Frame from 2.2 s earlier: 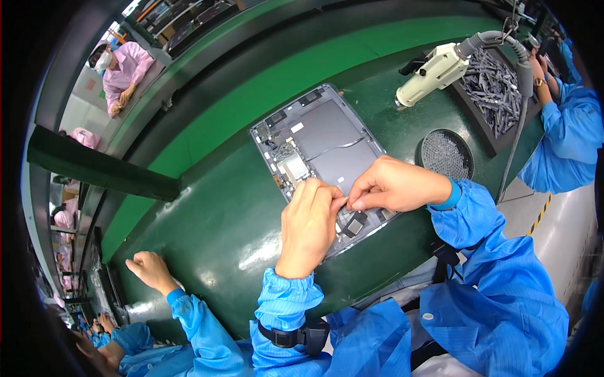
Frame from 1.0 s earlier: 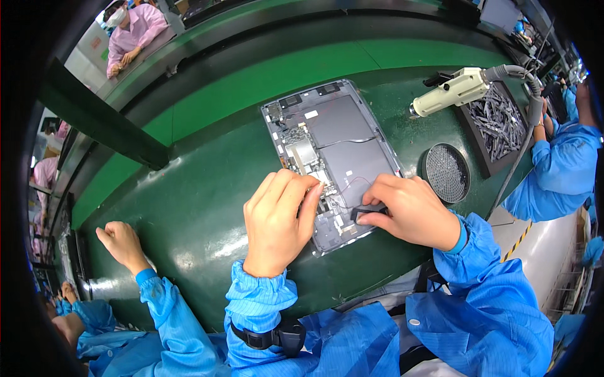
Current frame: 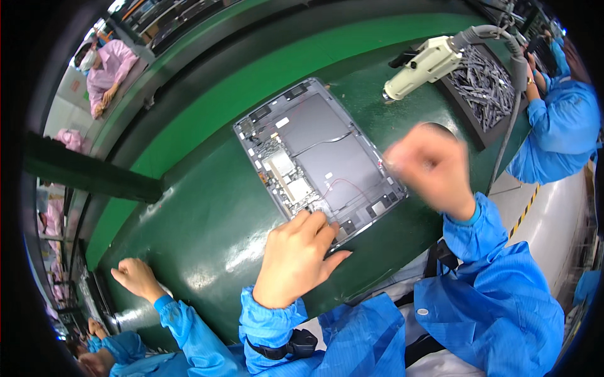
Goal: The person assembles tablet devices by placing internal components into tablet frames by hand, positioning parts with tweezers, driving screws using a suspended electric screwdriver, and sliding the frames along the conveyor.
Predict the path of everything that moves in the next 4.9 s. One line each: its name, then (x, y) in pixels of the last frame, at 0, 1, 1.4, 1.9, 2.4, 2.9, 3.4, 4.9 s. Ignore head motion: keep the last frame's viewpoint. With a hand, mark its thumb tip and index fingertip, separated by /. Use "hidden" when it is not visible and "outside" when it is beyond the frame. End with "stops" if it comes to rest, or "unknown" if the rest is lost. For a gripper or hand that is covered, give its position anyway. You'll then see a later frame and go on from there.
open gray tablet frame: (319, 162) (320, 159) (321, 166) (318, 160) (311, 154) (313, 152) (314, 149) (314, 160)
cream suspended electric screwdriver: (425, 67) (462, 109) (465, 118) (460, 118) (461, 148) (434, 153) (426, 161) (455, 117)
left hand: (340, 253)/(335, 232) (334, 242)/(336, 227) (326, 240)/(333, 227) (332, 241)/(333, 226) (346, 235)/(343, 222) (354, 233)/(350, 217) (353, 234)/(349, 218) (307, 215)/(308, 205)
right hand: (394, 165)/(394, 159) (430, 109)/(428, 112) (431, 121)/(429, 121) (423, 123)/(419, 120) (389, 172)/(376, 153) (361, 190)/(360, 174) (357, 192)/(354, 170) (421, 118)/(421, 125)

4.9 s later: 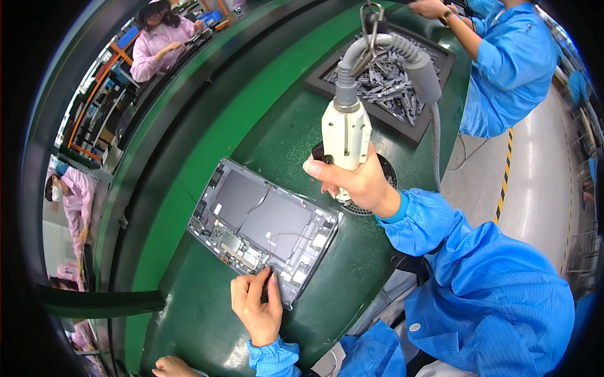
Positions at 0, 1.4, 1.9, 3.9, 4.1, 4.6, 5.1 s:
open gray tablet frame: (263, 230) (263, 230) (263, 230) (243, 257) (237, 258) (180, 227) (139, 199)
cream suspended electric screwdriver: (345, 139) (368, 125) (302, 219) (338, 117) stops
left hand: (273, 279)/(268, 271) (268, 276)/(264, 268) (276, 272)/(267, 266) (258, 271)/(227, 257) (246, 271)/(217, 261) (195, 271)/(205, 263) (222, 259)/(225, 258)
right hand: (307, 166)/(317, 167) (318, 155)/(326, 154) (258, 271)/(254, 259) (328, 226)/(325, 192) (323, 233)/(328, 196) (242, 190)/(241, 197) (253, 246)/(250, 242)

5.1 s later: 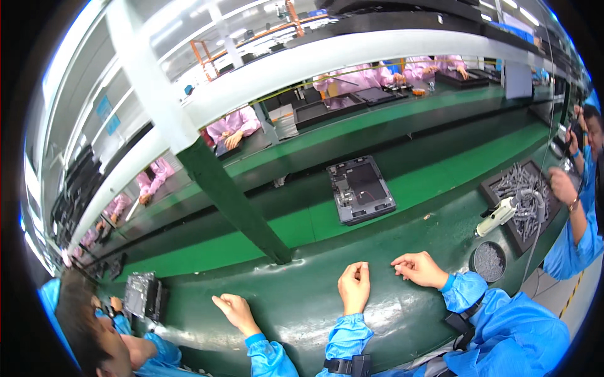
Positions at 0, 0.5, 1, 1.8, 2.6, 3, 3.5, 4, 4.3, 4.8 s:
left hand: (363, 264)/(363, 264) (384, 257)/(383, 258) (391, 251)/(391, 252) (396, 253)/(396, 255) (397, 249)/(397, 250) (400, 244)/(400, 245) (403, 246)/(402, 247) stops
right hand: (396, 268)/(392, 265) (392, 272)/(390, 270) (400, 266)/(398, 262) (404, 269)/(404, 268) (403, 268)/(402, 266) stops

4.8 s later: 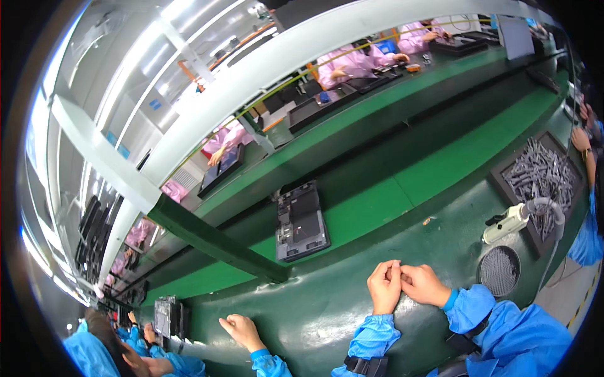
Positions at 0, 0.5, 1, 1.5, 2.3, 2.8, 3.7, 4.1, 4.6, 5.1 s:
left hand: (395, 263)/(396, 263) (381, 267)/(383, 265) (381, 264)/(382, 262) (379, 263)/(380, 261) (375, 267)/(380, 264) (375, 266)/(377, 265) (376, 265)/(376, 263) (377, 265)/(377, 264) (371, 264)/(371, 262) (366, 252)/(366, 248)
right hand: (398, 280)/(399, 277) (382, 285)/(385, 282) (376, 285)/(379, 281) (380, 283)/(380, 278) (376, 285)/(375, 277) (377, 285)/(379, 279) (378, 286)/(381, 281) (379, 290)/(381, 284) (370, 283)/(373, 281) (394, 302)/(396, 302)

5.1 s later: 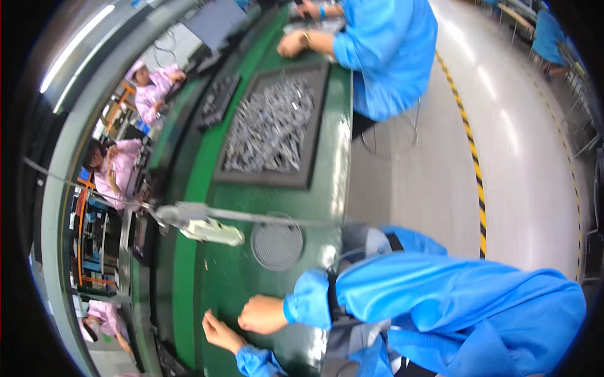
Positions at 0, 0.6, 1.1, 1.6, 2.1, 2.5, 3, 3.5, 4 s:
left hand: (207, 314)/(208, 310) (214, 309)/(215, 311) (207, 307)/(210, 306) (210, 288)/(214, 287) (216, 287)/(220, 286) stops
right hand: (250, 327)/(254, 325) (248, 332)/(248, 327) (240, 332)/(242, 326) (242, 309)/(241, 308) (245, 311)/(246, 309) (246, 307)/(246, 305) (242, 309)/(241, 306) (247, 313)/(249, 310) (230, 306)/(228, 304)

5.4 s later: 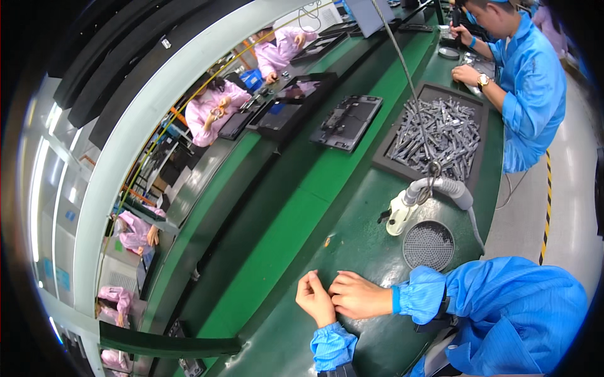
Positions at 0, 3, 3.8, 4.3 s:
open gray tablet frame: (346, 123) (346, 123) (323, 153) (308, 188)
left hand: (311, 273)/(316, 271) (235, 331)/(196, 307) (316, 176)/(307, 192) (292, 216)/(288, 227)
right hand: (336, 308)/(338, 304) (335, 310)/(336, 306) (332, 313)/(321, 303) (334, 298)/(329, 291)

